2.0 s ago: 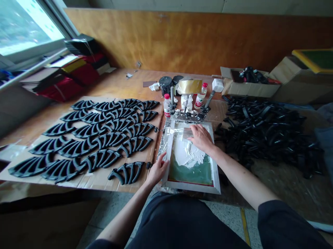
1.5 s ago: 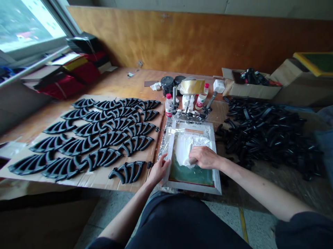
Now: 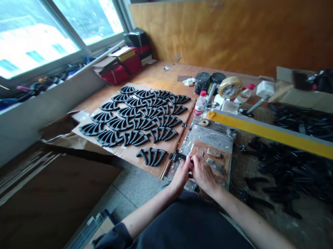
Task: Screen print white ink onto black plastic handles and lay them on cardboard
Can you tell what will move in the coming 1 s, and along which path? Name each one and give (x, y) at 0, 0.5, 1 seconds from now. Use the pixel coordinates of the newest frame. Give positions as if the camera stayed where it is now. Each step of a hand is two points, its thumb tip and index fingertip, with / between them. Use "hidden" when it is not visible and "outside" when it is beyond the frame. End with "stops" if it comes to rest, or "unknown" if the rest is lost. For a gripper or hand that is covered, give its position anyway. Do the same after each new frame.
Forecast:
black plastic handle: (181, 157) (163, 154) (163, 154)
cardboard sheet with rows of black handles: (136, 124) (135, 120) (125, 118)
left hand: (188, 157)/(194, 163) (142, 157)/(143, 167) (136, 154)/(137, 165)
right hand: (191, 160)/(191, 162) (154, 170)/(156, 166) (162, 150)/(164, 148)

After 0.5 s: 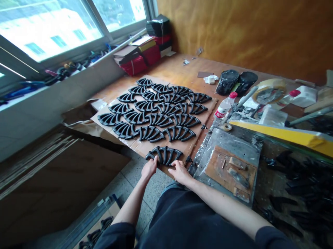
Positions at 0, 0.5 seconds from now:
cardboard sheet with rows of black handles: (157, 118) (148, 114)
left hand: (157, 155)/(157, 165) (152, 151)/(151, 162)
right hand: (170, 171)/(172, 167) (181, 152)/(182, 149)

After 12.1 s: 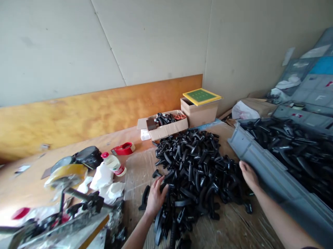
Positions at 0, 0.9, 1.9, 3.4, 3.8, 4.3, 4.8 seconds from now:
screen printing frame with yellow edge: (70, 233) (70, 233) (70, 233) (70, 233) outside outside outside
pile of black plastic handles: (195, 173) (183, 188) outside hidden hidden hidden hidden
left hand: (166, 186)/(164, 178) (175, 186)/(175, 187) outside unknown
right hand: (240, 163)/(239, 162) (209, 171)/(207, 172) (209, 231)/(217, 215) outside outside outside outside

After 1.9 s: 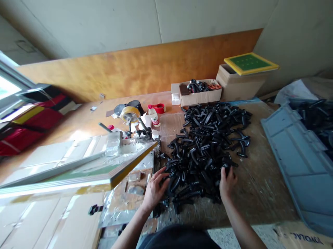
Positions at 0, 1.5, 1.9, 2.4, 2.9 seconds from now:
screen printing frame with yellow edge: (88, 171) (88, 171) (94, 168) (131, 189) (135, 186)
ink-covered squeegee: (113, 143) (113, 143) (113, 143) (114, 166) (111, 197)
pile of black plastic handles: (206, 152) (102, 192) stops
left hand: (168, 179)/(169, 175) (77, 200)/(87, 195) (29, 176)/(61, 166) (100, 199)/(106, 188) (103, 198)/(109, 188)
right hand: (223, 170)/(231, 166) (123, 193)/(122, 187) (116, 211)/(115, 203) (120, 169)/(118, 158) (120, 197)/(119, 200)

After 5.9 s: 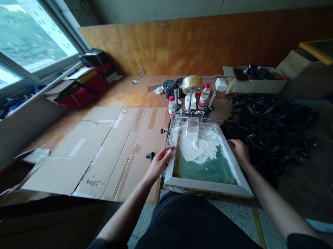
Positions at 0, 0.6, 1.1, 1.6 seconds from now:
screen printing frame with yellow edge: (204, 157) (197, 155) (199, 155) (223, 120)
ink-covered squeegee: (193, 128) (193, 156) (195, 155) (194, 107)
left hand: (171, 151)/(175, 149) (175, 158)/(173, 151) (175, 158)/(173, 151) (164, 119)/(172, 119)
right hand: (227, 142)/(222, 140) (197, 158)/(197, 161) (196, 158)/(193, 158) unknown

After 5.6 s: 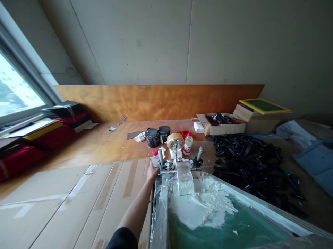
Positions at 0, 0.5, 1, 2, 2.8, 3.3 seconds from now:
clear plastic bottle with red cap: (156, 160) (132, 173) (144, 197) outside (139, 174) (156, 160)
left hand: (162, 165)/(157, 160) (138, 171)/(131, 168) unknown

